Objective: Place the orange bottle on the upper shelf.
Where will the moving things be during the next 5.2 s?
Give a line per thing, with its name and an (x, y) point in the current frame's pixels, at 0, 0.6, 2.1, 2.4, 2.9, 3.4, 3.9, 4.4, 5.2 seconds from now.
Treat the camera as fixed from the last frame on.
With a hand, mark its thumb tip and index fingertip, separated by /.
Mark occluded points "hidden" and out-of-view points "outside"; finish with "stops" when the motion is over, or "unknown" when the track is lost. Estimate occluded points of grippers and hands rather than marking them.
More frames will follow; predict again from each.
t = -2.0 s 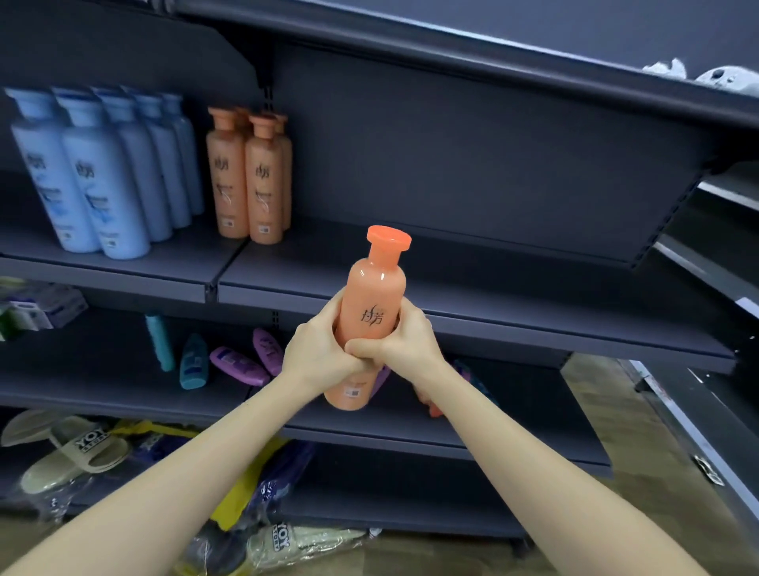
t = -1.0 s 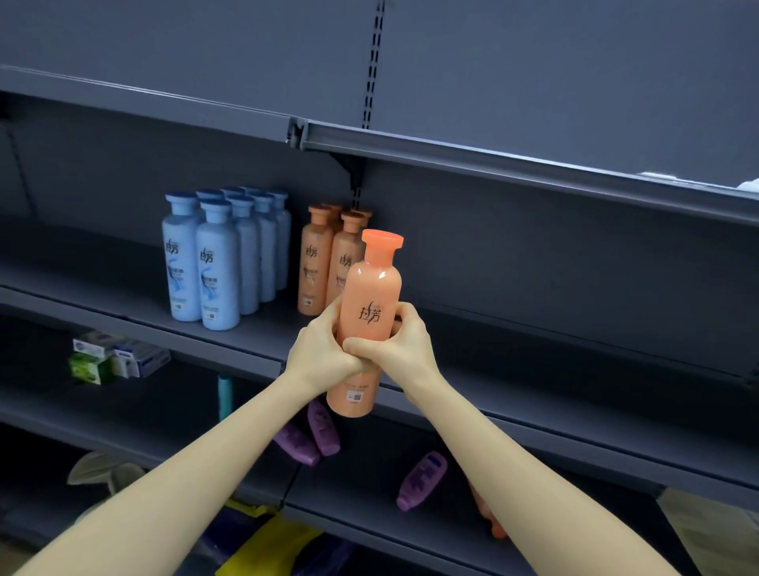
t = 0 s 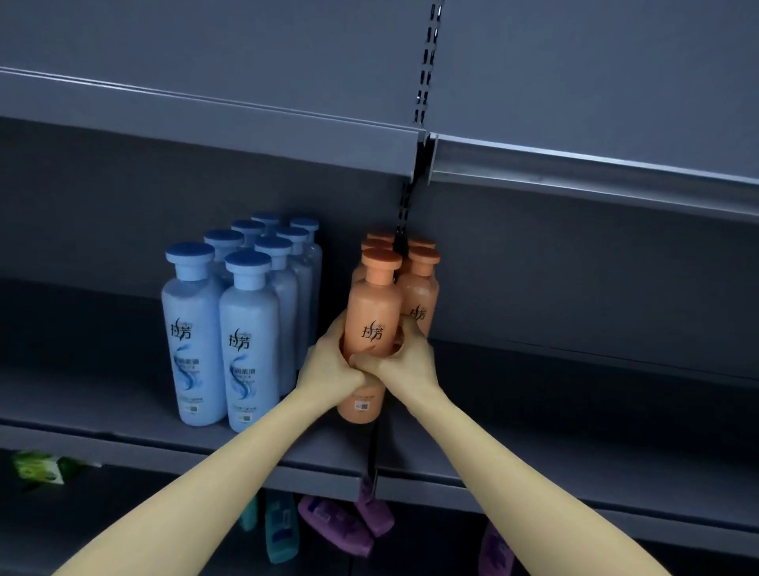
left hand: (385, 374)/(368, 316) (377, 379)/(367, 319) (342, 323)/(365, 324) (344, 324)/(368, 326) (347, 325)/(370, 328) (368, 378)/(349, 364) (441, 517)/(407, 469) outside/(463, 557) outside
right hand: (348, 358)/(376, 321) (347, 361)/(376, 325) (354, 382)/(370, 353) (358, 382)/(372, 354) (358, 383)/(374, 356) (382, 417)/(394, 383) (475, 528)/(476, 475) outside outside

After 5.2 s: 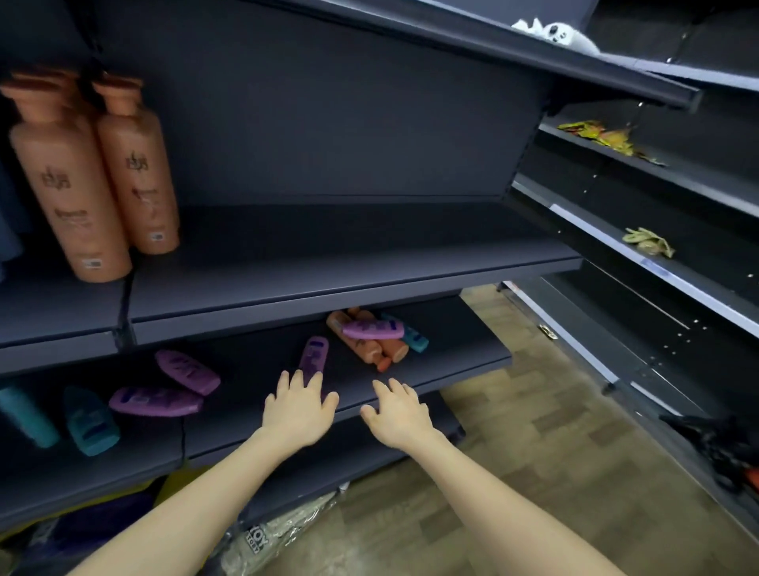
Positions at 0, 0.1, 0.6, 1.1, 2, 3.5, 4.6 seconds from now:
purple shampoo bottle: (374, 329) (374, 329) (374, 329) (374, 329) (374, 329) (399, 325) (453, 338)
left hand: (333, 389)/(318, 366) (343, 392)/(328, 369) (384, 372)/(365, 354) (432, 345)/(408, 335) (407, 374)/(384, 363) (403, 358)/(388, 339) (436, 353)/(428, 333)
right hand: (364, 403)/(376, 377) (374, 402)/(385, 378) (413, 381)/(418, 359) (449, 347)/(444, 334) (418, 371)/(412, 353) (408, 343)/(414, 330) (439, 345)/(441, 336)

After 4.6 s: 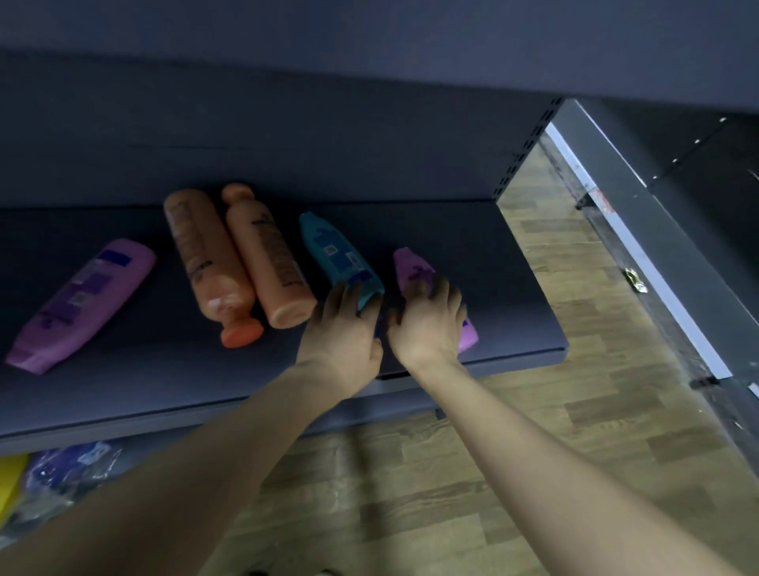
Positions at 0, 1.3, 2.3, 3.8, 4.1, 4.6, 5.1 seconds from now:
orange shampoo bottle: (210, 264) (196, 261) (204, 347) (137, 401) (89, 404) outside hidden
left hand: (379, 327)/(378, 275) (154, 396)/(146, 344) (111, 363)/(152, 284) (152, 489)/(171, 411) (118, 491)/(109, 397) outside unknown
right hand: (399, 307)/(413, 285) (195, 342)/(226, 325) (273, 364)/(263, 372) (119, 431)/(138, 375) (41, 473)/(81, 367) outside unknown

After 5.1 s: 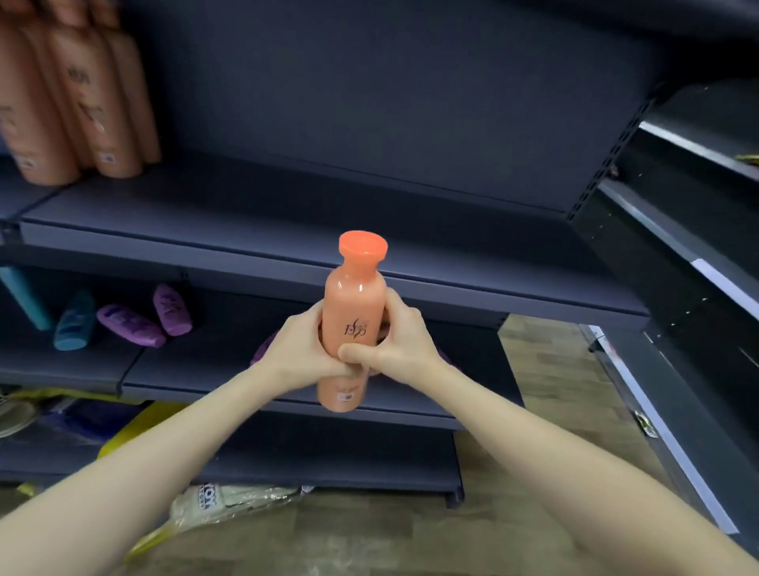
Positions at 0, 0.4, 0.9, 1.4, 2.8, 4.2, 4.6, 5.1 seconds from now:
orange shampoo bottle: (352, 323) (393, 232) (347, 178) (114, 175) outside (24, 79) (31, 82) (54, 96)
left hand: (360, 370)/(358, 324) (404, 290)/(400, 232) (375, 240)/(358, 177) (190, 245)/(169, 182) outside (20, 135)/outside (46, 137)/(14, 77) (63, 148)/(29, 92)
right hand: (337, 352)/(355, 301) (371, 260)/(392, 209) (305, 208)/(343, 146) (100, 214)/(146, 149) outside (49, 115)/(82, 91) (61, 142)/(89, 110) (72, 168)/(111, 143)

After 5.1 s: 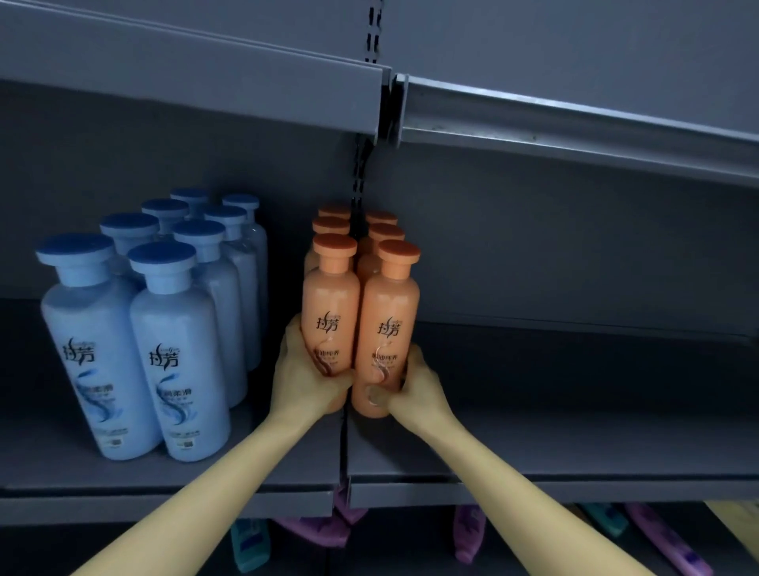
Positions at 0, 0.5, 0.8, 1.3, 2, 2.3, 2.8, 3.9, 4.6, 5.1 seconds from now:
left hand: (367, 375)/(315, 312) (355, 378)/(318, 313) (357, 375)/(315, 313) (356, 379)/(312, 311) (337, 433)/(310, 366) (371, 443)/(341, 389) (537, 501)/(497, 432) outside outside/(654, 560) outside/(616, 548)
right hand: (365, 391)/(387, 351) (364, 387)/(385, 348) (364, 387)/(383, 347) (368, 391)/(386, 340) (372, 400)/(391, 371) (421, 427)/(435, 397) (601, 523)/(600, 480) outside outside outside

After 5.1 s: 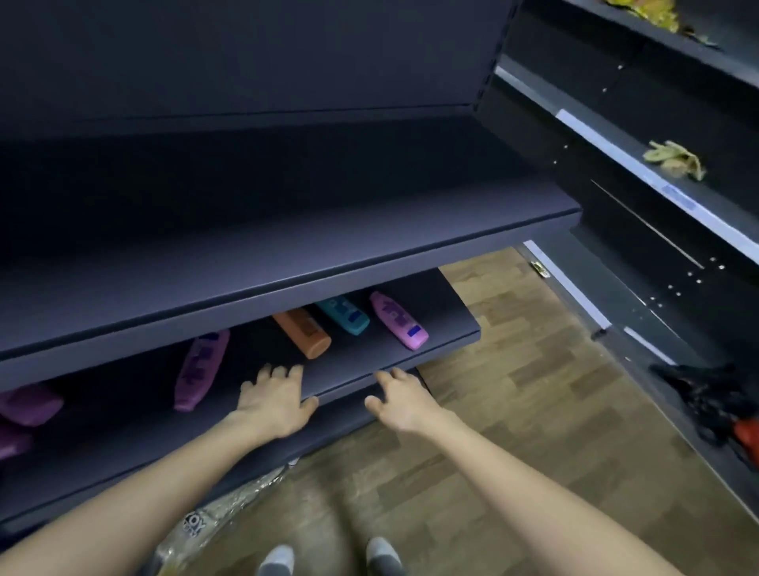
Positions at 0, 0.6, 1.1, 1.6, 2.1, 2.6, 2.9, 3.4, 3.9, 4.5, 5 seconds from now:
orange shampoo bottle: (299, 328) (299, 328) (299, 328) (299, 328) (290, 323) (298, 321) (298, 333) (288, 354) (295, 357) (307, 365) (341, 392)
left hand: (315, 392)/(298, 360) (319, 453)/(294, 435) (316, 434)/(298, 416) (307, 364)/(282, 340) (309, 372)/(299, 346) (302, 373)/(292, 350) (310, 356)/(304, 348) (295, 353)/(287, 348) (320, 369)/(289, 351) (332, 377)/(291, 365) (365, 420)/(334, 387)
right hand: (364, 397)/(375, 374) (369, 415)/(362, 387) (345, 399)/(336, 370) (319, 347)/(318, 328) (288, 355)/(306, 325) (305, 337)/(308, 315) (320, 339)/(317, 341) (329, 357)/(307, 368) (319, 377)/(306, 366) (310, 398)/(309, 373) (338, 433)/(340, 395)

